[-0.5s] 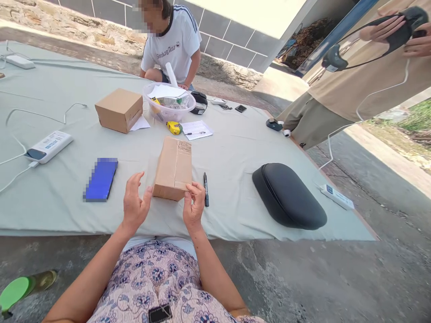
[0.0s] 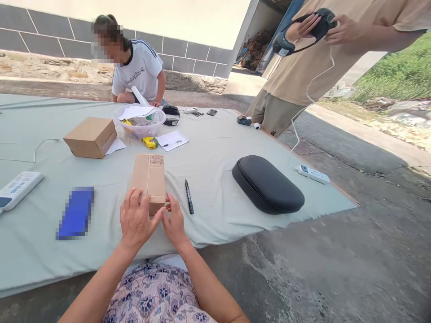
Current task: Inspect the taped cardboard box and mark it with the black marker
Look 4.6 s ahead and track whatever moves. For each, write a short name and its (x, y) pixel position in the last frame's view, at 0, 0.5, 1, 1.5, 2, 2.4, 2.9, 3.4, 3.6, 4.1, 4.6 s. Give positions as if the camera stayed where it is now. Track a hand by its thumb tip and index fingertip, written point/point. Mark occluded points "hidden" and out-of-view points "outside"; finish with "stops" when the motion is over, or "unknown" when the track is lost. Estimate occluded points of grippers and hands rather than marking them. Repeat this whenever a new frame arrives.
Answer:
taped cardboard box: (148, 181) (146, 179) (147, 182) (147, 185) (142, 187) (140, 188) (149, 187) stops
left hand: (162, 205)/(150, 197) (159, 200)/(144, 196) (139, 198)/(126, 195) (129, 202)/(128, 205) (118, 205)/(125, 202) (116, 206)/(128, 205) (133, 212)/(137, 204) (131, 214)/(137, 209) (129, 214)/(135, 209) (134, 212)/(133, 200) (137, 207)/(139, 200)
right hand: (162, 208)/(164, 194) (158, 214)/(159, 200) (160, 213)/(163, 198) (163, 206)/(163, 194) (158, 210)/(160, 196) (150, 208)/(146, 196) (144, 206)/(137, 203) (142, 207)/(136, 204) (143, 206)/(136, 204) (142, 206)/(138, 206) (161, 205)/(156, 203)

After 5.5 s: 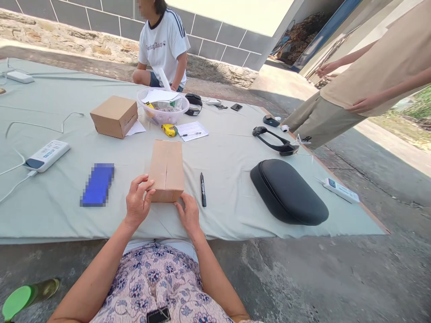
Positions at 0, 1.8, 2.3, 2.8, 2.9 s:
left hand: (151, 189)/(152, 183) (137, 192)/(141, 193) stops

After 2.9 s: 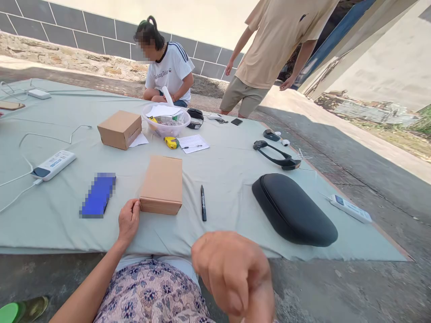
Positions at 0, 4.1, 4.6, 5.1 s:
right hand: (183, 282)/(173, 274) (173, 280)/(164, 278) (170, 279)/(162, 277) (173, 279)/(163, 275)

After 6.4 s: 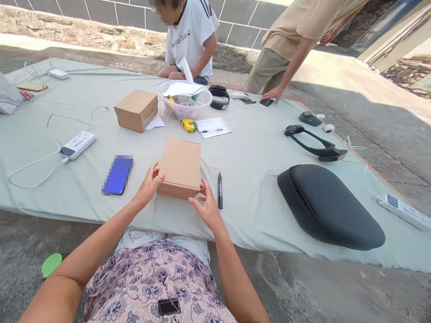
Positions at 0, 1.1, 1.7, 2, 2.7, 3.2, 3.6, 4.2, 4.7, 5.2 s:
taped cardboard box: (179, 169) (183, 165) (184, 164) (187, 162) (188, 162) (185, 162) (177, 160) (183, 163) (184, 169) (183, 168)
left hand: (163, 173)/(157, 163) (157, 178)/(168, 173) (161, 178)/(164, 167) (167, 181)/(166, 168) (167, 181)/(168, 171) (172, 186)/(175, 182) (162, 180)/(146, 165) (163, 181)/(164, 172) (163, 181)/(164, 178) (158, 179)/(161, 170)
right hand: (190, 197)/(201, 179) (200, 190)/(202, 180) (201, 189)/(207, 178) (190, 191)/(197, 182) (190, 195)/(194, 186) (201, 193)/(202, 186) (200, 193)/(199, 187) (197, 193)/(200, 185) (197, 193)/(198, 191) (200, 196)/(199, 185)

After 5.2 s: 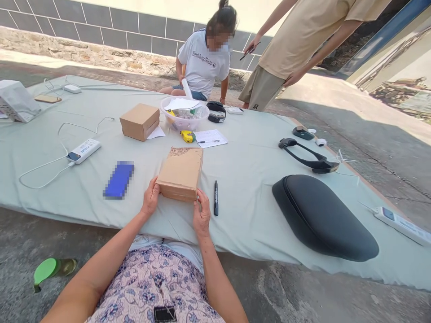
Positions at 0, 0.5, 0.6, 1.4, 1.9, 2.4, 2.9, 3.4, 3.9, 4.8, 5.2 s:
taped cardboard box: (181, 174) (187, 176) (188, 176) (181, 174) (184, 177) (175, 181) (173, 176) (173, 175) (176, 177) (165, 181) (166, 181)
left hand: (157, 184)/(160, 176) (162, 187)/(164, 176) (166, 190)/(166, 178) (166, 192)/(164, 185) (176, 204)/(176, 205) (168, 194)/(164, 182) (185, 188)/(178, 175) (157, 170)/(154, 161) (157, 173)/(155, 162) (184, 188)/(176, 161) (186, 175)/(181, 161)
right hand: (196, 202)/(195, 191) (205, 204)/(202, 193) (207, 203)/(203, 192) (183, 187)/(191, 179) (178, 190)/(187, 180) (178, 201)/(178, 186) (184, 193)/(184, 179) (184, 191)/(185, 178) (196, 182)/(204, 166) (177, 205)/(182, 194) (174, 208)/(173, 203)

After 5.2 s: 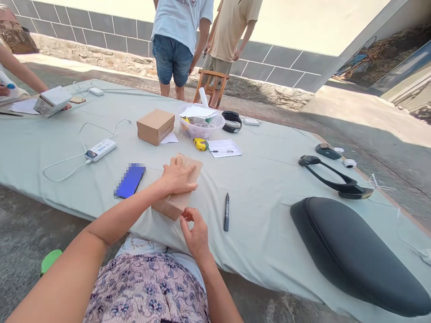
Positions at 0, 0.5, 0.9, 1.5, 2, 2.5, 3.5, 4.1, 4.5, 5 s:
taped cardboard box: (176, 188) (187, 180) (194, 180) (193, 180) (192, 179) (191, 180) (219, 188) (201, 180) stops
black marker: (226, 212) (226, 212) (228, 207) (249, 202) (249, 208) stops
left hand: (198, 184)/(194, 168) (197, 189)/(210, 180) (196, 190)/(213, 187) (210, 190)/(214, 184) (200, 163)/(208, 147) (180, 170)/(170, 155) (182, 201)/(183, 189) (164, 183)/(167, 178) (167, 181)/(165, 171) (198, 178)/(184, 160)
right hand: (183, 216)/(182, 211) (200, 210)/(196, 207) (224, 212)/(223, 206) (240, 205)/(245, 197) (195, 181)/(224, 170) (209, 185)/(217, 180) (229, 206)/(238, 199) (211, 191)/(216, 182) (208, 191)/(215, 182) (207, 191)/(215, 182)

